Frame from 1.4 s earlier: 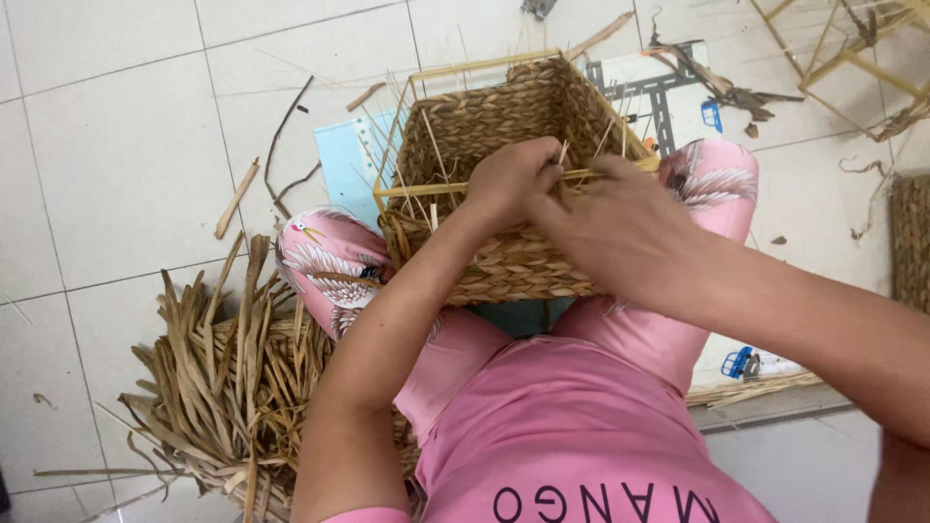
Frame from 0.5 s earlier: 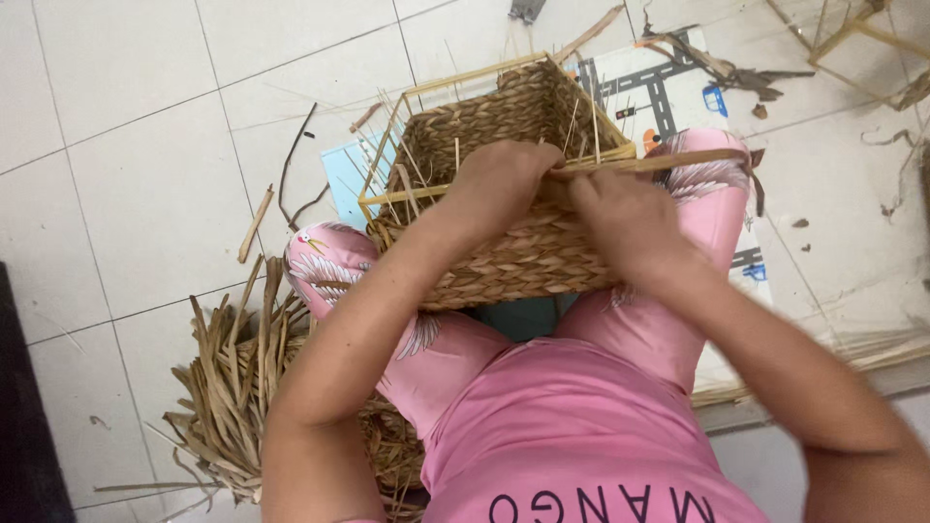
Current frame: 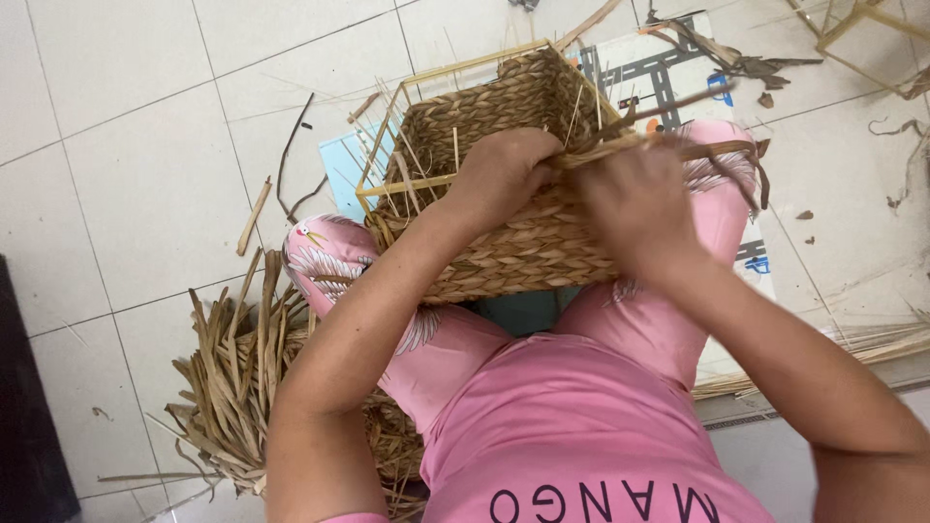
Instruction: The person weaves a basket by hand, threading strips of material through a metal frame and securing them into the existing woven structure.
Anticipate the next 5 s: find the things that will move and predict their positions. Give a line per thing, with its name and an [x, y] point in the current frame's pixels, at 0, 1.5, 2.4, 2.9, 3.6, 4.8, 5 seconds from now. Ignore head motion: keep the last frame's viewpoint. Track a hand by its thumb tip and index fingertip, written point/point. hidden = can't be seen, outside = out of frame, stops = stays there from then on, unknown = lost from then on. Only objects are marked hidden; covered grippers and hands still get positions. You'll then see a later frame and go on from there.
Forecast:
dried weaving strip: [697, 151] [692, 209] [626, 119] [624, 129] [681, 117] [665, 198] [675, 175]
dried weaving strip: [654, 112] [541, 220] [596, 174] [681, 242] [607, 213] [660, 149] [607, 204]
left hand: [552, 171]/[555, 157] [536, 169]/[534, 163] [555, 172]/[551, 162] [552, 180]/[559, 165] [564, 159]/[556, 153] [574, 178]/[576, 171] [566, 193]/[579, 175]
right hand: [585, 201]/[581, 183] [581, 175]/[582, 168] [579, 185]/[586, 178] [571, 216]/[570, 207] [626, 187]/[631, 188] [585, 244]/[583, 236] [609, 189]/[587, 158]

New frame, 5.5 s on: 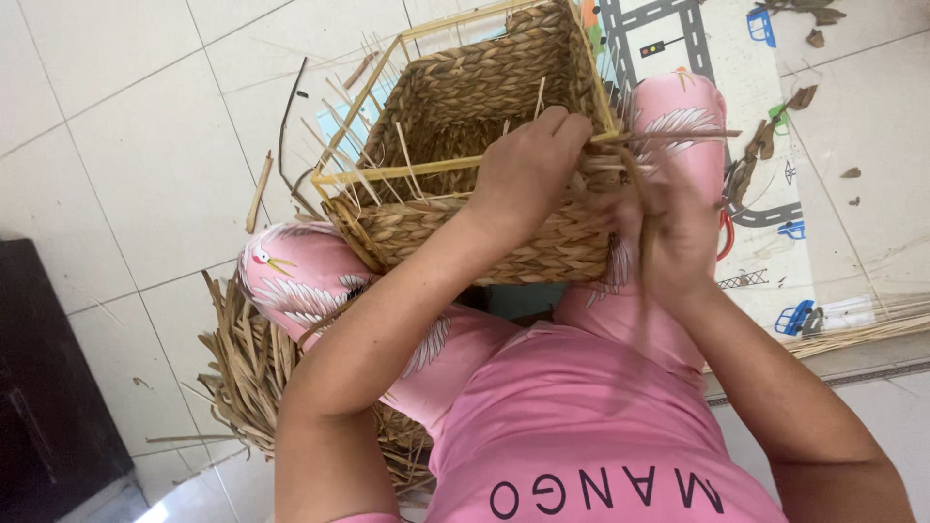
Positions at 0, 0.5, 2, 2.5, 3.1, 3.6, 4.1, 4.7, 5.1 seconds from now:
woven basket with metal frame: [465, 150] [462, 151] [428, 212] stops
dried weaving strip: [676, 135] [688, 67] hidden hidden hidden hidden hidden hidden hidden
dried weaving strip: [644, 211] [617, 226] hidden hidden hidden hidden hidden hidden hidden
pale dried strip: hidden hidden hidden [306, 419] [302, 406] [295, 471] stops
long brown dried strip: hidden hidden hidden hidden hidden hidden hidden [349, 317] [322, 352]
left hand: [570, 156]/[581, 134] [562, 166]/[573, 147] [323, 328]/[320, 330] [414, 341]/[389, 325] [345, 368]/[340, 360] [234, 377]/[249, 372] [363, 315]/[360, 317] [368, 349]/[363, 353] [347, 376]/[333, 388]
right hand: [628, 198]/[637, 154] [666, 112]/[672, 103] unknown

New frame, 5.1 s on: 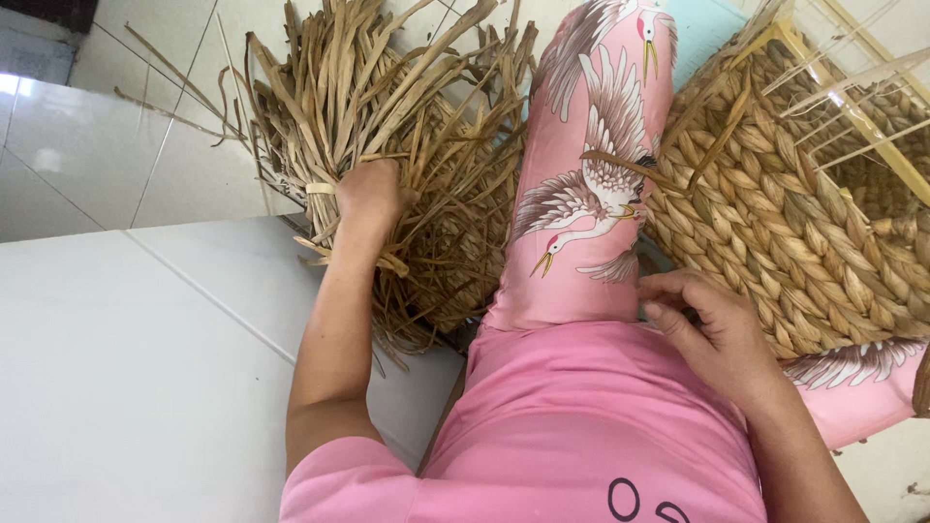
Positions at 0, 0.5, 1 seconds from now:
long brown dried strip: [417, 160] [418, 161] [624, 271]
left hand: [418, 204]/[391, 199] [416, 192]/[395, 197] [583, 298]/[600, 274]
right hand: [650, 311]/[646, 285] [652, 309]/[647, 283] [653, 275]/[647, 242]

